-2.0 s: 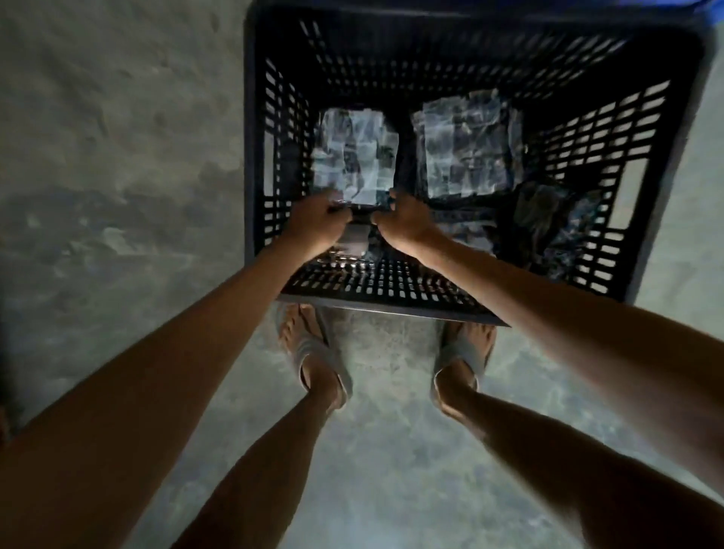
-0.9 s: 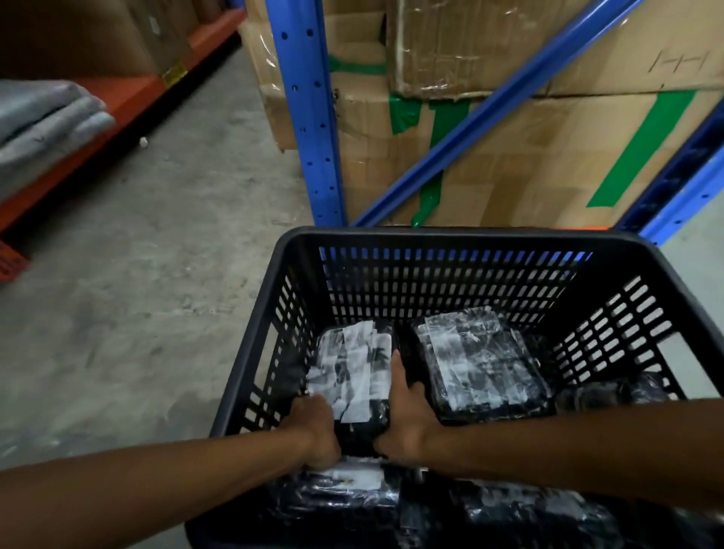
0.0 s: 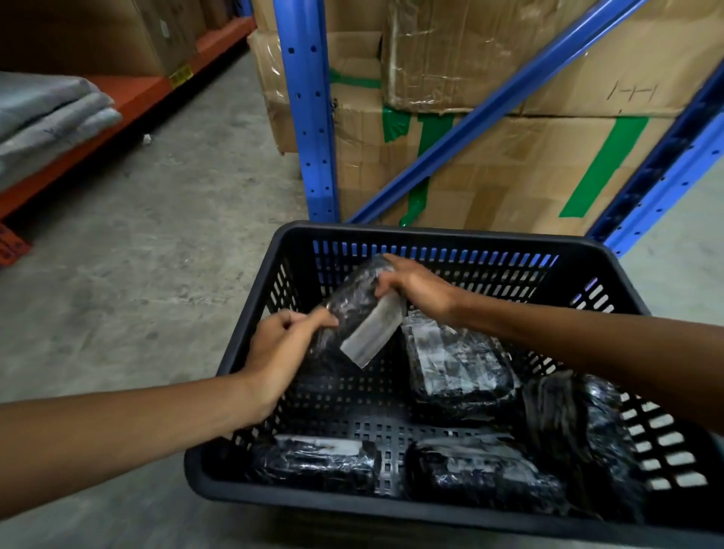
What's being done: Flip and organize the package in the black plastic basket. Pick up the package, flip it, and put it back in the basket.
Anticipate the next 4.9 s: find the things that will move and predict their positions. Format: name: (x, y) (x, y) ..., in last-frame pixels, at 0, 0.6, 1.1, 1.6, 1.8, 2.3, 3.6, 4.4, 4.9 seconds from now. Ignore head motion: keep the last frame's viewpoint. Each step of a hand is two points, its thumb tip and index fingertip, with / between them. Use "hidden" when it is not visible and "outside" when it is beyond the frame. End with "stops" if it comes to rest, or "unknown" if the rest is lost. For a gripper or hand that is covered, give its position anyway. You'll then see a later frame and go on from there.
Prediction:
black plastic-wrapped package with white label: (358, 317) (347, 364) (348, 361) (349, 359) (348, 406) stops
black plastic-wrapped package with white label: (317, 464) (317, 464) (317, 464) (317, 464) (336, 463) (338, 439) (346, 344) (361, 331) (361, 331)
black plastic-wrapped package with white label: (458, 360) (458, 360) (458, 360) (458, 360) (458, 360) (458, 360) (458, 360) (446, 354) (465, 318)
left hand: (338, 315)/(328, 329) (316, 346)/(305, 350) unknown
right hand: (373, 290)/(364, 283) (360, 347)/(365, 354) unknown

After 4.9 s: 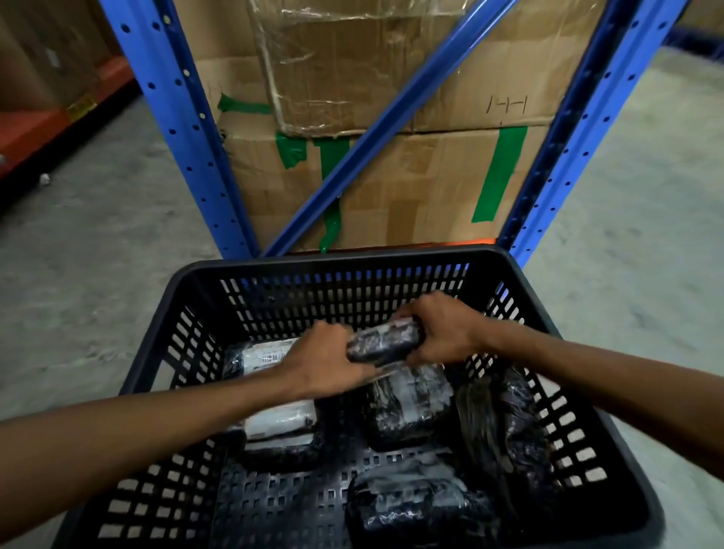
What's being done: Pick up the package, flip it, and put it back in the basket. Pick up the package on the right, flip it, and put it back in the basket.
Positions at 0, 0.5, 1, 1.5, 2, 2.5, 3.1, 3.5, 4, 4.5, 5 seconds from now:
black plastic-wrapped package with white label: (386, 341) (338, 401) (278, 373) (267, 373) (262, 366) stops
black plastic-wrapped package with white label: (407, 402) (407, 402) (407, 402) (407, 402) (406, 379) (413, 373) (406, 365) (405, 356) (404, 381) (399, 391) (406, 431)
left hand: (376, 369)/(361, 361) (315, 379)/(304, 394) (245, 386)/(252, 375) (253, 379)/(218, 342) unknown
right hand: (407, 358)/(395, 333) (340, 385)/(344, 387) (277, 369)/(323, 334) (297, 357)/(294, 360) (412, 359)/(428, 338) (405, 363)/(437, 342) (412, 318)/(410, 350) (403, 348)/(416, 354) (411, 378)/(427, 356) (412, 393)/(418, 343) (437, 528)/(406, 476)

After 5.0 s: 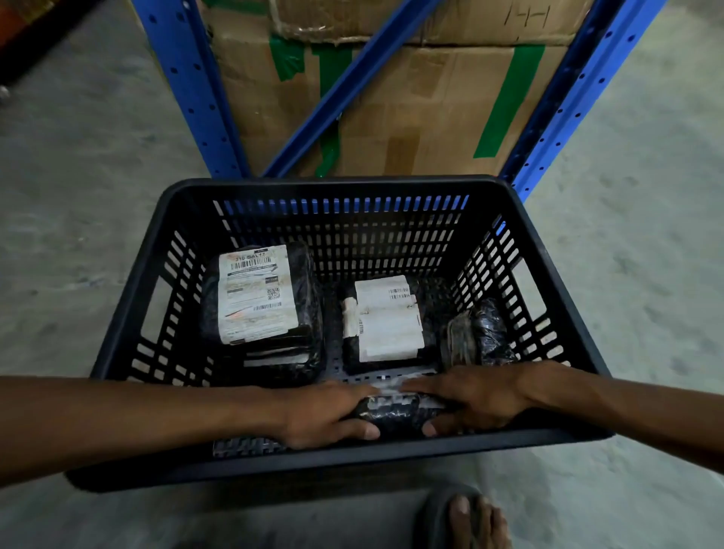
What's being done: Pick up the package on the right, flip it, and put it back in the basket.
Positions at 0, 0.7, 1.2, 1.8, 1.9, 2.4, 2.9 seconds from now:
black plastic-wrapped package with white label: (398, 408) (404, 292) (386, 306) (392, 299) stops
black plastic-wrapped package with white label: (477, 340) (477, 340) (477, 340) (477, 340) (477, 340) (478, 351) (435, 294)
left hand: (382, 425)/(381, 400) (368, 288)/(361, 283) (361, 313)/(349, 292) (449, 402)/(444, 398) (462, 419)/(461, 426) (503, 413)/(488, 394) (371, 247)/(391, 290)
right hand: (422, 427)/(396, 388) (421, 252)/(417, 265) (399, 299)/(399, 296) (489, 345)/(447, 313) (513, 388)/(461, 347) (490, 377)/(472, 348) (443, 206)/(429, 252)

